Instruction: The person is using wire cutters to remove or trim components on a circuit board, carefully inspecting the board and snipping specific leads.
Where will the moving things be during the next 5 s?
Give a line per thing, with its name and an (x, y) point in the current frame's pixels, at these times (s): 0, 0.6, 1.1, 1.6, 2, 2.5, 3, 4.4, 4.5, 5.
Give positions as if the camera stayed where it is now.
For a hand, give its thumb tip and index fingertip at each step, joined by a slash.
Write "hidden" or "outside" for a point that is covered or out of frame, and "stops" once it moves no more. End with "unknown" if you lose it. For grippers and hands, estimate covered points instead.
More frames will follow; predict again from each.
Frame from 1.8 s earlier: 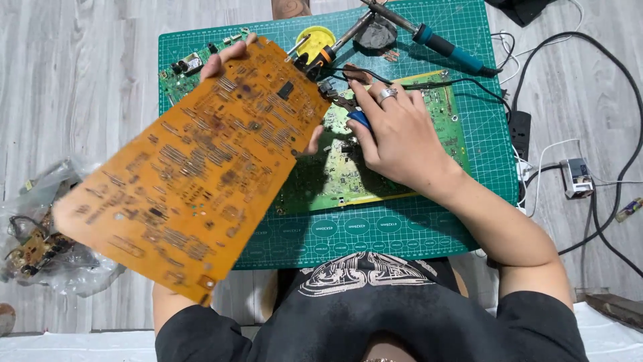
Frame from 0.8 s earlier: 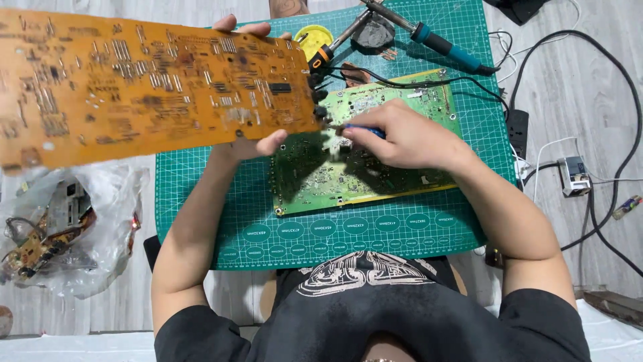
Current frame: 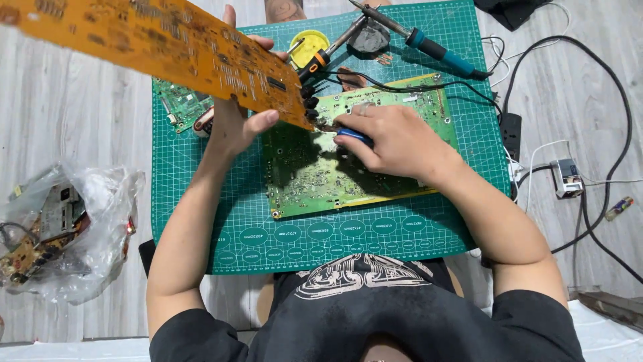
long orange circuit board: (186, 48) (204, 49) (208, 51) (188, 59) (188, 65) (167, 109) (165, 81) (202, 70) (197, 72) (176, 57)
blue-handled wire cutters: (347, 134) (348, 135) (352, 141) (361, 110) (358, 110) (358, 131) (365, 109) (362, 99) (361, 101) (350, 127)
small wire-wound component: hidden (318, 123) (323, 111) (326, 89) (327, 90) hidden hidden hidden hidden hidden
left hand: (282, 110)/(230, 19) (250, 104)/(259, 27) (254, 89)/(255, 33) (263, 92)/(238, 29) (259, 93)/(239, 31) (279, 128)/(252, 73) (273, 103)/(204, 22) (266, 93)/(251, 37) (274, 99)/(248, 36) (286, 118)/(238, 23)
right hand: (341, 137)/(341, 120) (342, 139)/(338, 149) (354, 124)/(354, 159) (355, 113)/(348, 111) (352, 119)/(347, 94) (359, 111)/(354, 152) (357, 116)/(357, 95) (349, 104)/(363, 67) (348, 104)/(360, 71) (343, 131)/(340, 119)

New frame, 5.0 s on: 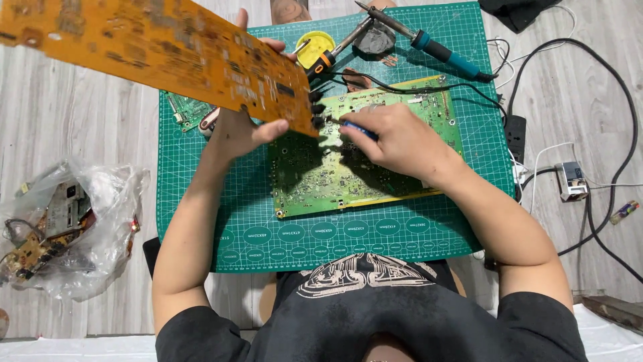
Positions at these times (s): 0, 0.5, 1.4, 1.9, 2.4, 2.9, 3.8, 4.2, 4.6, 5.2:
long orange circuit board: (181, 55) (181, 56) (200, 66) (189, 71) (185, 93) (182, 87) (181, 105) (167, 91) (231, 60) (249, 60)
blue-handled wire cutters: (354, 127) (361, 109) (363, 115) (364, 115) (364, 115) (355, 117) (348, 119) (344, 128) (347, 148) (332, 169)
small wire-wound component: hidden hidden (336, 96) (335, 97) (340, 96) (338, 97) (335, 100) (330, 110) (325, 120) (318, 135)
left hand: (290, 117)/(243, 21) (272, 100)/(240, 24) (270, 108)/(250, 26) (274, 111)/(237, 20) (289, 118)/(229, 26) (296, 114)/(238, 35) (305, 123)/(238, 48) (302, 119)/(233, 38) (294, 122)/(264, 29) (274, 114)/(297, 45)
right hand: (347, 131)/(344, 118) (353, 114)/(353, 88) (352, 122)/(350, 94) (353, 126)/(349, 97) (349, 119)/(348, 102) (343, 121)/(349, 95) (341, 128)/(340, 97) (338, 135)/(342, 109) (337, 153)/(344, 156) (332, 147)/(320, 183)

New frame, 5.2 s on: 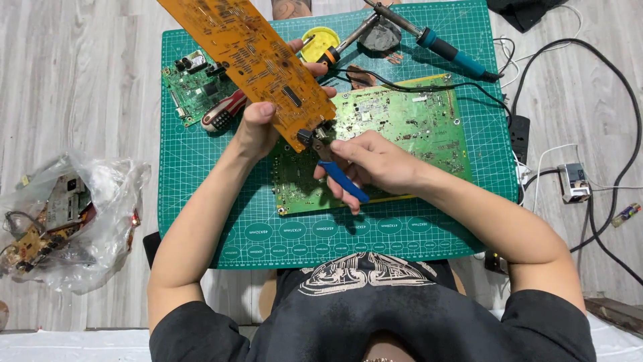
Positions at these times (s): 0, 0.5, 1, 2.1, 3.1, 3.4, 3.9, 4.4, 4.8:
long orange circuit board: (251, 55) (226, 55) (268, 57) (357, 138) (356, 162) stops
blue-handled wire cutters: (334, 167) (344, 146) (395, 80) (444, 59) (361, 132) (363, 129) (373, 123) stops
small wire-wound component: (320, 133) (327, 110) hidden (427, 25) (335, 127) (331, 119) (319, 116) stops
left hand: (275, 110)/(300, 41) (271, 98)/(276, 31) (283, 92)/(295, 66) (298, 99)/(321, 113) (347, 140)/(337, 109) (341, 131)/(336, 110) (324, 115)/(314, 95) (319, 113)/(314, 105) (318, 112)/(315, 102)
right hand: (334, 144)/(322, 181) (352, 120)/(337, 163) (390, 79)/(392, 104) (433, 53)/(425, 58) (360, 137)/(365, 121) (361, 135)/(365, 116) (364, 127)/(369, 98) stops

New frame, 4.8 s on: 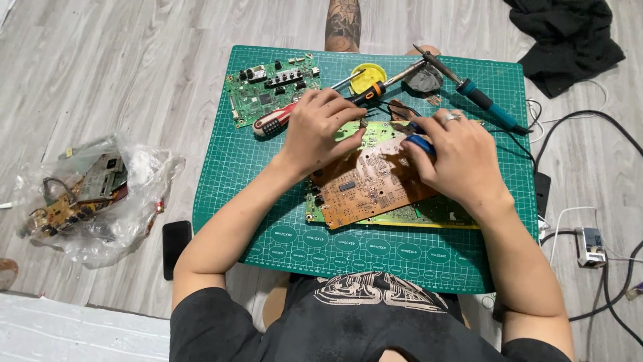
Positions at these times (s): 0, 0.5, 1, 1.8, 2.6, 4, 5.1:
blue-handled wire cutters: (416, 139) (433, 117) (427, 126) (432, 130) (419, 133) (423, 137) (442, 128)
small wire-wound component: (363, 124) (386, 138) (388, 139) (391, 142) (390, 159) hidden (396, 142)
left hand: (364, 122)/(363, 112) (381, 137)/(386, 127) (385, 139)/(395, 133) (389, 146)/(397, 131) (389, 168)/(399, 139) (384, 155)/(394, 141) (393, 148)/(399, 132)
right hand: (407, 142)/(415, 121) (401, 142)/(406, 120) (388, 149)/(403, 122) (397, 140)/(409, 122) (398, 166)/(397, 139) (393, 150)/(399, 131) (403, 145)/(415, 121)

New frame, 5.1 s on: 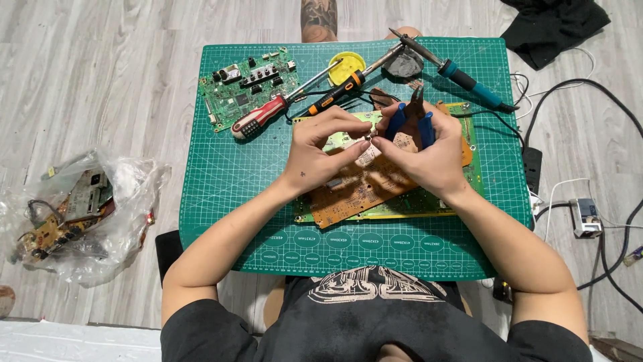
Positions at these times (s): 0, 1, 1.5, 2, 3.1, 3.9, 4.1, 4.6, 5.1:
blue-handled wire cutters: (413, 118) (404, 117) (403, 130) (396, 122) (405, 118) (400, 118) (414, 115) (394, 140) (396, 122)
left hand: (367, 142)/(370, 126) (365, 146)/(372, 132) (367, 140)/(370, 128) (368, 145)/(375, 145) (372, 150)/(373, 134) (358, 140)/(372, 135) (367, 149)/(369, 117) (359, 142)/(363, 133) (364, 148)/(368, 138)
right hand: (377, 138)/(386, 113) (382, 150)/(382, 134) (383, 133)/(379, 123) (380, 148)/(380, 140) (382, 136)/(383, 120) (377, 147)/(380, 129) (383, 135)/(388, 112) (375, 136)/(373, 131) (374, 147)/(378, 137)

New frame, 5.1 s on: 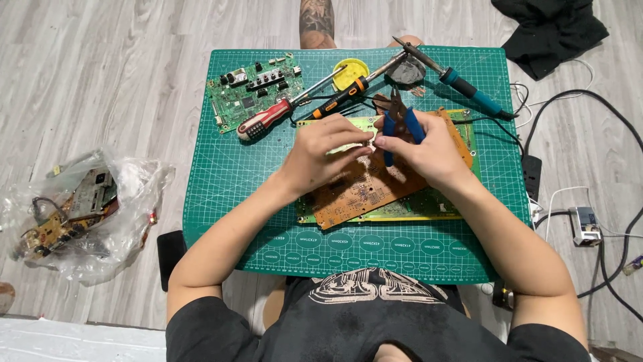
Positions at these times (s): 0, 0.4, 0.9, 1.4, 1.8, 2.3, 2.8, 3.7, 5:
blue-handled wire cutters: (401, 121) (397, 122) (414, 119) (403, 143) (404, 120) (406, 116) (415, 106) (411, 111) (404, 119)
small wire-wound component: (372, 145) (372, 139) (372, 130) (372, 134) (369, 140) (360, 122) (364, 121) (371, 134) (371, 134)
left hand: (369, 145)/(373, 136) (369, 148)/(378, 141) (368, 136)/(371, 120) (367, 141)/(368, 132) (366, 140)/(371, 134) (357, 127)/(361, 110) (362, 127)/(363, 105) (369, 141)/(372, 118) (366, 136)/(370, 117)
right hand: (378, 145)/(383, 136) (383, 143)/(376, 140) (382, 129)/(389, 114) (387, 131)/(378, 128) (379, 140)/(381, 127) (382, 138)/(384, 120) (387, 135)/(391, 108) (384, 134)/(388, 109) (384, 140)/(383, 123)

